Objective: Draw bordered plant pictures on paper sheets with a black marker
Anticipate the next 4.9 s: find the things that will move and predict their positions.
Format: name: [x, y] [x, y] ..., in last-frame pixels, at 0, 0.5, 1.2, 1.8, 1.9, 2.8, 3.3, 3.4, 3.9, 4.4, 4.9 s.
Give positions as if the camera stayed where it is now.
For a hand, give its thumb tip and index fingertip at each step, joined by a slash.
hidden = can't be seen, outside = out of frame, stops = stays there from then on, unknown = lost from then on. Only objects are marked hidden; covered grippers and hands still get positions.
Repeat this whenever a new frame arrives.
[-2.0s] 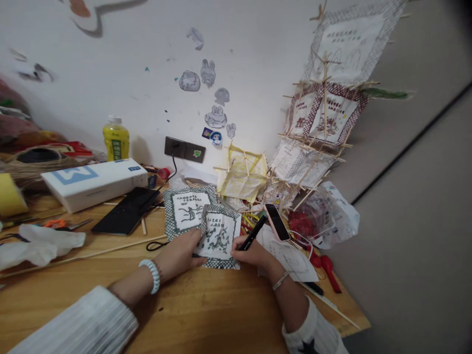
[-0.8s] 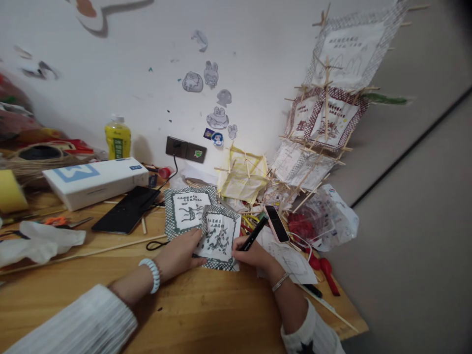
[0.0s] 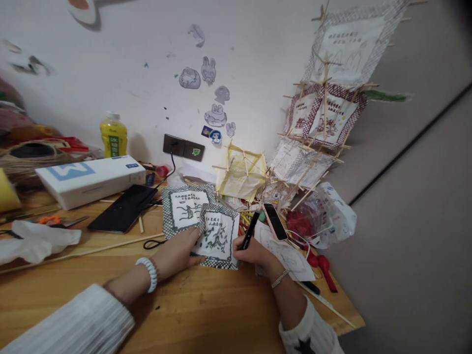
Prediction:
right hand: [235, 256]/[238, 258] [231, 255]/[237, 256] [232, 253]/[236, 255] [236, 250]/[240, 252] [237, 248]/[241, 251] [232, 249]/[237, 252] [233, 247]/[237, 250] [233, 247]/[237, 250] [236, 253]/[240, 254] [234, 246]/[237, 249] [236, 249]/[240, 251]

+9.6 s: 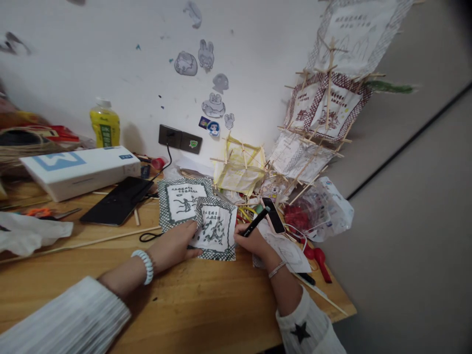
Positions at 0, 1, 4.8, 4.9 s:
black marker: [256, 222] [254, 222] hidden [383, 245]
paper sheet with leafy branch drawing and partly hatched border: [215, 228] [215, 228] [221, 234] [226, 236]
left hand: [199, 250]/[198, 239] [199, 250]/[199, 237] [207, 233]/[211, 231] [207, 233]/[212, 230]

